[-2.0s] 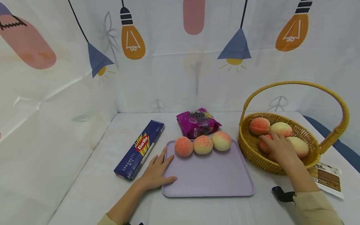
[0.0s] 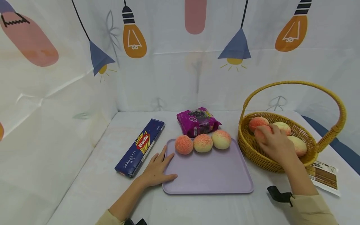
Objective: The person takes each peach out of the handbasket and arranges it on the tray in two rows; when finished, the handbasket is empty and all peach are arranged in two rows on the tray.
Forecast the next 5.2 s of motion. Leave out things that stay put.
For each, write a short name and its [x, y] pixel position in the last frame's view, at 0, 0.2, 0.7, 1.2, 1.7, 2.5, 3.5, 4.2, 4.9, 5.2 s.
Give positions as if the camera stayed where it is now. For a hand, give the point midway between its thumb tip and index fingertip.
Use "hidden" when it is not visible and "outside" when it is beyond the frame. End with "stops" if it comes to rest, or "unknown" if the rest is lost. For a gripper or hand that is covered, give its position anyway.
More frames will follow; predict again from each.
pink and yellow peach: [263, 134] [262, 133] [252, 132] [237, 135] [222, 141] [201, 152] [183, 164] [184, 166] [182, 165] [181, 165]
right hand: [262, 136] [261, 135] [250, 134] [234, 136] [219, 141] [197, 155] [178, 166] stops

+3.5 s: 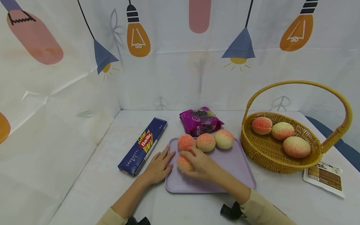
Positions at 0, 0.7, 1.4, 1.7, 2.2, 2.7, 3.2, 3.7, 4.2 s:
right hand: [181, 165] [180, 164] [182, 165] [181, 165] [188, 156] [208, 142] [219, 134] [233, 130] [248, 124]

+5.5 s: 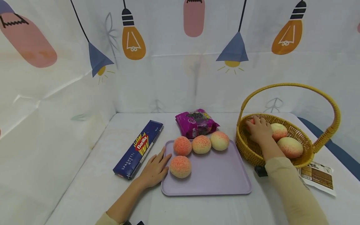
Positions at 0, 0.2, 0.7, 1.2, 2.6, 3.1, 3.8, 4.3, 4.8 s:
pink and yellow peach: [256, 126] [256, 126] [256, 126] [255, 124] [248, 122] [237, 125] [214, 139] [204, 150] [200, 157]
right hand: [251, 131] [252, 130] [253, 128] [253, 124] [248, 119] [236, 122] [211, 140] [200, 153] [196, 159]

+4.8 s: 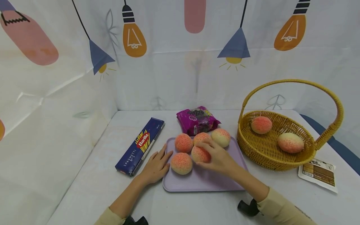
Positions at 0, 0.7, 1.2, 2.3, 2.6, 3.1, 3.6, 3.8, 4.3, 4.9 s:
right hand: [197, 156] [197, 161] [199, 159] [234, 130] [240, 127] [248, 123] [256, 120] [257, 122] stops

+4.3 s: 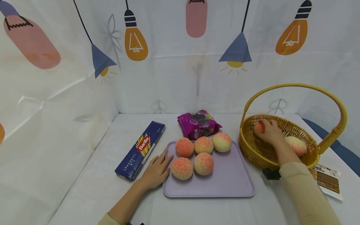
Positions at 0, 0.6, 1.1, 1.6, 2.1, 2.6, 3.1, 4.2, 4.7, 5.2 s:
pink and yellow peach: [263, 128] [263, 128] [262, 129] [262, 128] [259, 127] [257, 129] [243, 138] [222, 159] [220, 162] [220, 164]
right hand: [261, 125] [260, 126] [256, 129] [261, 123] [257, 123] [253, 128] [238, 141] [217, 166] stops

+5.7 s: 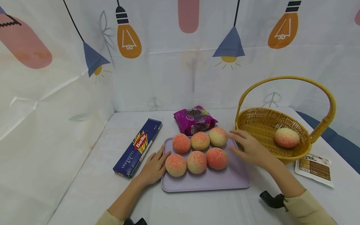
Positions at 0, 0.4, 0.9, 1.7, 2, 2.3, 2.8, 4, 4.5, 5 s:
pink and yellow peach: [287, 137] [287, 137] [287, 137] [284, 138] [284, 137] [283, 137] [281, 136] [264, 130] [254, 129] [248, 133]
right hand: [230, 144] [241, 140] [255, 135] [278, 139] [280, 138] [279, 141] [276, 137] [260, 131] [251, 130] [245, 135]

